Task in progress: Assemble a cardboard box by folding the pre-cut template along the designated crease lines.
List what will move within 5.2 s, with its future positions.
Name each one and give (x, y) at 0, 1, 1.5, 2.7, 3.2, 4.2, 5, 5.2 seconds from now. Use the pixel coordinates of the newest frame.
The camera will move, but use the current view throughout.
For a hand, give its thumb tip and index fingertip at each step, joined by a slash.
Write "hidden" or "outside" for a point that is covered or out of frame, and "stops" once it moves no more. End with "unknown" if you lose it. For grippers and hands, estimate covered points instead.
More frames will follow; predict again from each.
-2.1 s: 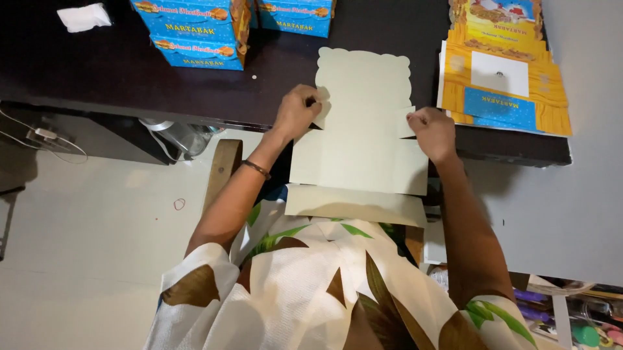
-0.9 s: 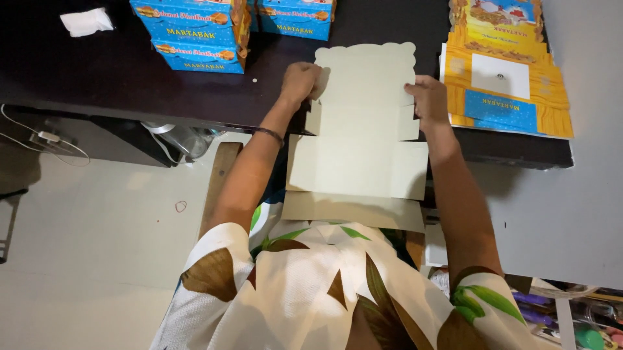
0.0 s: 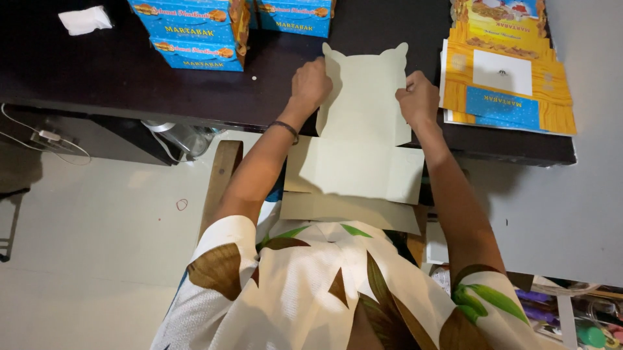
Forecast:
left hand: (316, 78)/(321, 73) (355, 111)/(338, 83) (353, 114)/(337, 84) (330, 92)/(338, 76) (331, 91)/(338, 76) (332, 95)/(334, 70) stops
right hand: (402, 90)/(405, 90) (379, 103)/(396, 83) (358, 110)/(386, 89) (393, 95)/(386, 78) (390, 86)/(386, 82) (389, 89)/(381, 72) (383, 86)/(385, 67) (381, 86)/(386, 66)

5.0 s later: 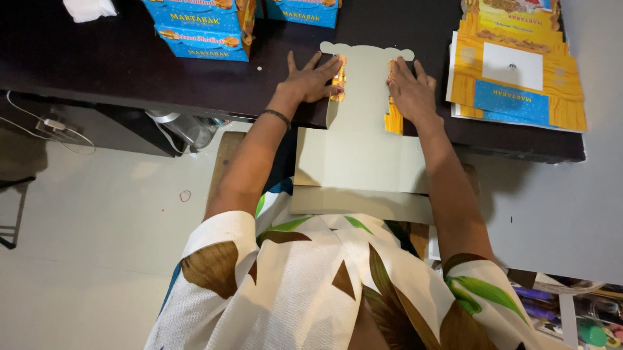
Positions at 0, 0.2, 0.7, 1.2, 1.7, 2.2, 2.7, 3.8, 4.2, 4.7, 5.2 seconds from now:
die-cut cardboard box template with cream inside: (364, 131) (365, 131) (365, 133) (368, 137) (369, 142) stops
left hand: (340, 88)/(342, 61) (341, 86)/(342, 61) (345, 83)/(337, 50) (341, 80)/(336, 42) (334, 68)/(333, 47) (335, 63)/(344, 42) (342, 65)/(345, 50) (338, 67)/(346, 53) (337, 66)/(346, 55) (338, 66)/(344, 65) (336, 66)/(342, 69)
right hand: (392, 80)/(395, 60) (390, 80)/(395, 59) (390, 81)/(406, 51) (416, 88)/(414, 56) (399, 72)/(402, 49) (405, 70)/(401, 47) (400, 73)/(401, 51) (401, 70)/(400, 53) (402, 71)/(402, 58) (409, 68)/(402, 74) (406, 74)/(398, 73)

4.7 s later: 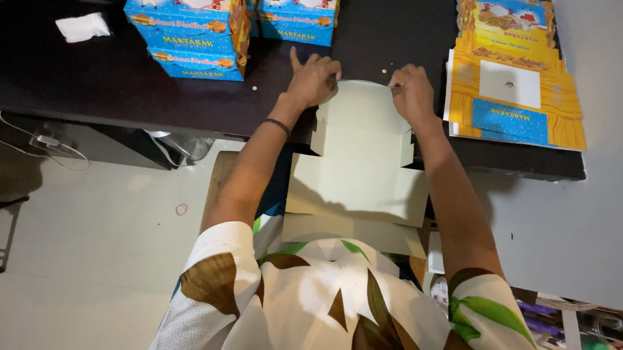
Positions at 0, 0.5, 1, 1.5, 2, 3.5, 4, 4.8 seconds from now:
left hand: (329, 84)/(335, 82) (328, 83)/(334, 86) (329, 84)/(334, 88) (355, 102)/(364, 88) stops
right hand: (399, 86)/(393, 91) (397, 91)/(389, 90) (399, 93)/(389, 90) (388, 95)/(390, 95) (374, 101)/(379, 87) (367, 100)/(376, 87) stops

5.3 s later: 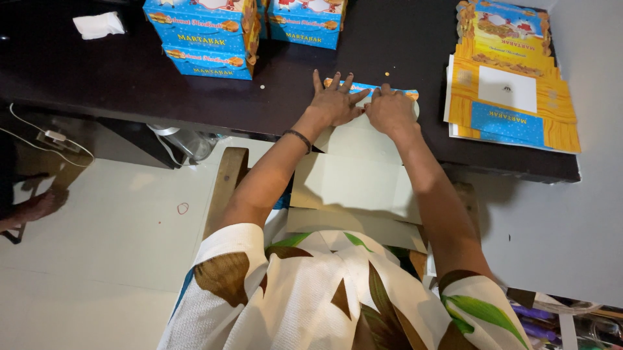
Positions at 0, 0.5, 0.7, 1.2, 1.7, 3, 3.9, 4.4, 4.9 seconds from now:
die-cut cardboard box template with cream inside: (363, 158) (364, 158) (363, 157) (363, 158) (365, 158) (365, 158) (367, 158) (365, 158) (372, 147)
left hand: (361, 110)/(368, 92) (363, 110)/(367, 92) (363, 109)/(367, 93) (362, 107)/(364, 87) (328, 88)/(333, 77) (339, 97)/(339, 78) (283, 151)/(287, 157) (301, 191)/(306, 187) (303, 168)/(305, 165)
right hand: (370, 105)/(379, 93) (378, 105)/(386, 94) (382, 105)/(389, 98) (394, 107)/(398, 100) (401, 110)/(405, 93) (403, 106)/(415, 88) (430, 141)/(434, 123) (431, 190)/(432, 183) (422, 187)/(427, 171)

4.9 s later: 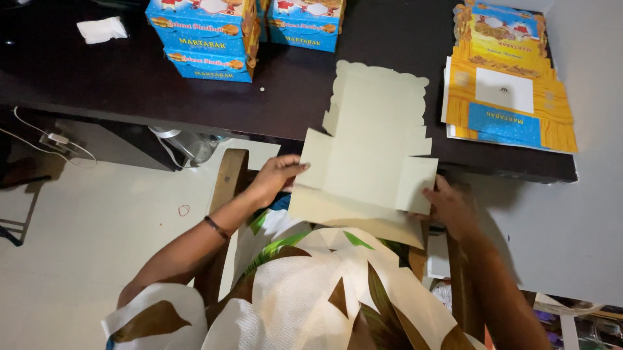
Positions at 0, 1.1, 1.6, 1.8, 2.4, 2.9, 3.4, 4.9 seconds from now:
die-cut cardboard box template with cream inside: (371, 148) (380, 107) (385, 102) (383, 100) (380, 103) (381, 104) stops
left hand: (302, 168)/(305, 166) (311, 126)/(313, 104) (309, 148)/(327, 119) (324, 146)/(331, 126) (323, 134)/(327, 134) (317, 144)/(327, 138) (321, 141)/(331, 137) (323, 133)/(324, 106)
right hand: (421, 187)/(426, 171) (445, 169)/(444, 152) (465, 162)/(462, 146) (464, 158)/(456, 148) (445, 160)/(444, 158) (443, 165)/(444, 164) (444, 166)/(442, 167) (433, 154)/(440, 151)

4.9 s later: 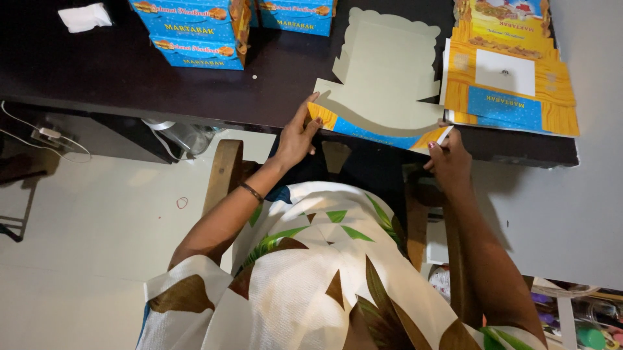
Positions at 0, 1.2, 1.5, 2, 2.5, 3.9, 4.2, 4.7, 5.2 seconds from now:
die-cut cardboard box template with cream inside: (382, 91) (381, 91) (379, 89) (379, 91) (376, 90) (377, 82) stops
left hand: (318, 122)/(318, 93) (339, 130)/(309, 85) (356, 138)/(318, 87) (357, 134)/(336, 97) (353, 138)/(346, 106) (325, 120)/(323, 117) (323, 122)/(325, 118) (321, 123)/(328, 120) (324, 116)/(329, 111)
right hand: (431, 140)/(439, 137) (426, 143)/(447, 121) (417, 145)/(431, 122) (416, 142)/(435, 113) (407, 141)/(431, 107) (434, 136)/(437, 135) (434, 136)/(437, 136) (433, 137)/(437, 136) (427, 143)/(430, 139)

